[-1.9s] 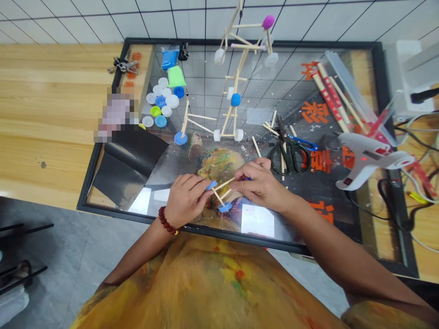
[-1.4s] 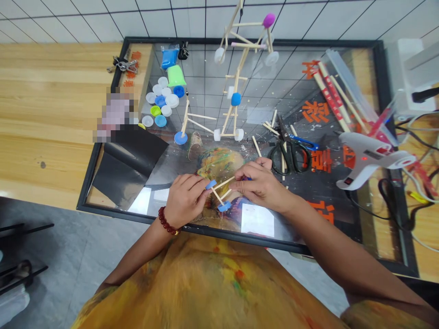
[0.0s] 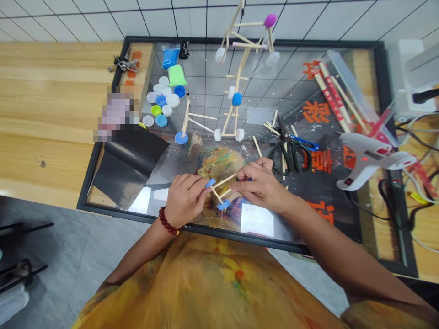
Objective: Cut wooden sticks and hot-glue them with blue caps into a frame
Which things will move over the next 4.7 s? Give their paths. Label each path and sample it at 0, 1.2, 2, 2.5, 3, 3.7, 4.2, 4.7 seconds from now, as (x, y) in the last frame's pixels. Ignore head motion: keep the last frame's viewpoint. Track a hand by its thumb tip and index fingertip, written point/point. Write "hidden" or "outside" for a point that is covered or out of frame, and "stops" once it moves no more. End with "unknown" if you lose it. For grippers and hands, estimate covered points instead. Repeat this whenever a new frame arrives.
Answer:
small stick frame with two blue caps: (218, 194) (218, 194) (213, 189) (211, 189) (211, 189) (211, 189) (209, 193) (207, 194)
short wooden stick: (226, 193) (227, 193) (231, 187) (198, 189) (167, 194) (197, 187) (199, 186) (205, 188)
white hot glue gun: (370, 158) (370, 158) (370, 158) (370, 158) (368, 156) (256, 176) (251, 183) (248, 186)
left hand: (208, 189)/(210, 182) (208, 189)/(210, 181) (210, 205)/(210, 186) (213, 198)/(221, 197) (181, 197)/(179, 194) (202, 190)/(200, 176) (202, 190)/(201, 178) (204, 190)/(203, 178)
right hand: (238, 186)/(230, 189) (233, 192)/(228, 187) (238, 192)/(235, 190) (217, 213)/(204, 202) (336, 160)/(357, 153) (252, 189)/(253, 189) (247, 194)/(258, 197) (244, 196)/(253, 197)

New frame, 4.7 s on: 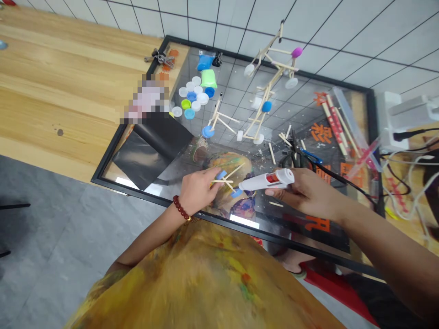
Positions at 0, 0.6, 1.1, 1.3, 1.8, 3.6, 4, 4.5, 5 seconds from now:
short wooden stick: (222, 181) (224, 181) (224, 181) (225, 182) (225, 182) (223, 183) (213, 178) (215, 180) (230, 192)
white hot glue gun: (268, 181) (267, 182) (266, 183) (267, 184) (267, 184) (286, 188) (359, 175) (368, 171) (375, 173)
left hand: (221, 182)/(222, 171) (220, 181)/(222, 172) (219, 182)/(222, 173) (219, 182)/(222, 173) (219, 182)/(222, 174) (219, 183)/(222, 173) (214, 184)/(211, 162) (216, 187)/(216, 181) (224, 198)/(232, 190)
right hand: (265, 189)/(269, 193) (265, 190)/(270, 194) (264, 191)/(271, 193) (264, 192)/(273, 193) (266, 192)/(273, 194) (283, 201)/(280, 203) (339, 181)/(333, 179) (344, 176)/(344, 178) (355, 187)/(381, 181)

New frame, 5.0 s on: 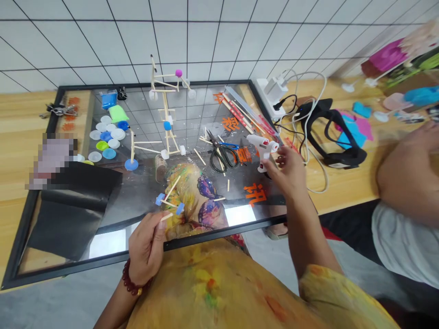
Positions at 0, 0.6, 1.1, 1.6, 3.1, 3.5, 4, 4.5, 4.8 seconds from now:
short wooden stick: (167, 217) (190, 205) (180, 193) (182, 193) (181, 197) (181, 204) stops
left hand: (163, 227)/(168, 214) (182, 221)/(185, 216) (171, 214)/(162, 198) (169, 207)/(164, 195) (166, 207)/(166, 200) (170, 209)/(167, 197) (170, 207)/(165, 200) (157, 209)/(150, 196) (154, 208)/(153, 198)
right hand: (261, 161)/(273, 150) (183, 208)/(184, 210) (175, 195)/(179, 197) (176, 194)/(182, 197) (192, 194)/(183, 190) (187, 198)/(179, 202) stops

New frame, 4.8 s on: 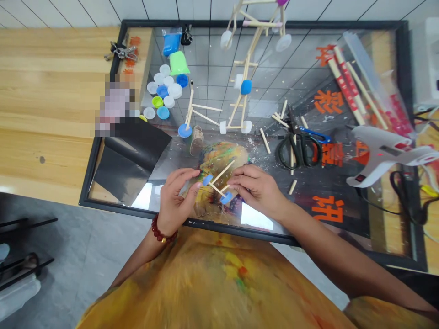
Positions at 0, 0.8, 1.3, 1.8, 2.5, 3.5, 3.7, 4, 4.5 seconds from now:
small stick frame with two blue caps: (217, 187) (220, 189) (219, 190) (219, 190) (222, 206) (217, 199) (213, 195) (212, 192) (213, 190)
short wooden stick: (225, 188) (226, 190) (226, 191) (227, 189) (244, 209) (225, 191) (221, 192) stops
left hand: (200, 185)/(201, 174) (213, 190)/(221, 193) (214, 191)/(220, 193) (210, 191)/(221, 192) outside/(275, 318) (219, 207)/(213, 180) (217, 205)/(211, 177) stops
right hand: (235, 185)/(227, 185) (235, 186)/(228, 188) (237, 186)/(227, 189) (233, 189)/(226, 185) outside/(266, 250) (233, 197)/(230, 194) (232, 196)/(225, 193) stops

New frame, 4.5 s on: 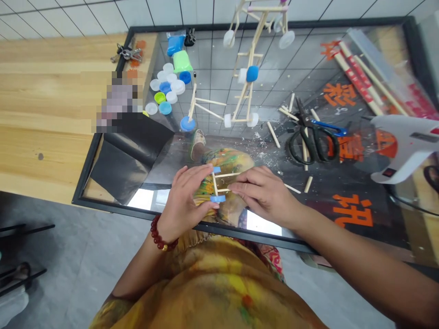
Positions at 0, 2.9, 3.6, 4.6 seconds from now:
short wooden stick: (224, 190) hidden (236, 187) (236, 187)
white hot glue gun: (409, 141) (409, 141) (407, 99) (398, 112)
left hand: (222, 204)/(216, 169) outside outside/(437, 147) outside/(410, 148)
right hand: (241, 190)/(229, 190) outside (398, 164)/(393, 153) (401, 118)/(410, 114)

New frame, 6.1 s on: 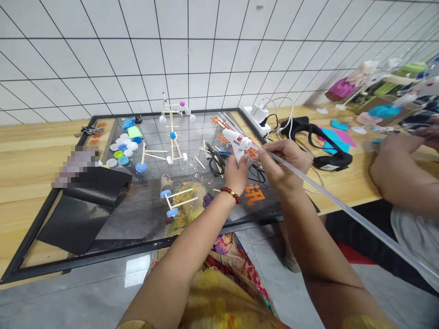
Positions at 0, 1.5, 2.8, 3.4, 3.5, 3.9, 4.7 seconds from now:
white hot glue gun: (237, 143) (245, 145) (249, 149) (243, 157) (245, 158) (242, 156) (247, 157)
long translucent glue stick: (343, 207) (345, 216) (280, 160) (269, 170) (300, 222) (265, 168) (288, 229)
left hand: (247, 155)/(246, 157) (249, 160)/(247, 164) (261, 165)/(248, 155) (254, 167)/(248, 162) (253, 168)/(247, 163) stops
right hand: (258, 150)/(260, 152) (267, 153)/(269, 158) (278, 167)/(278, 163) (269, 171)/(266, 172) (268, 171)/(266, 173) (264, 171)/(263, 172) (264, 173)/(267, 177)

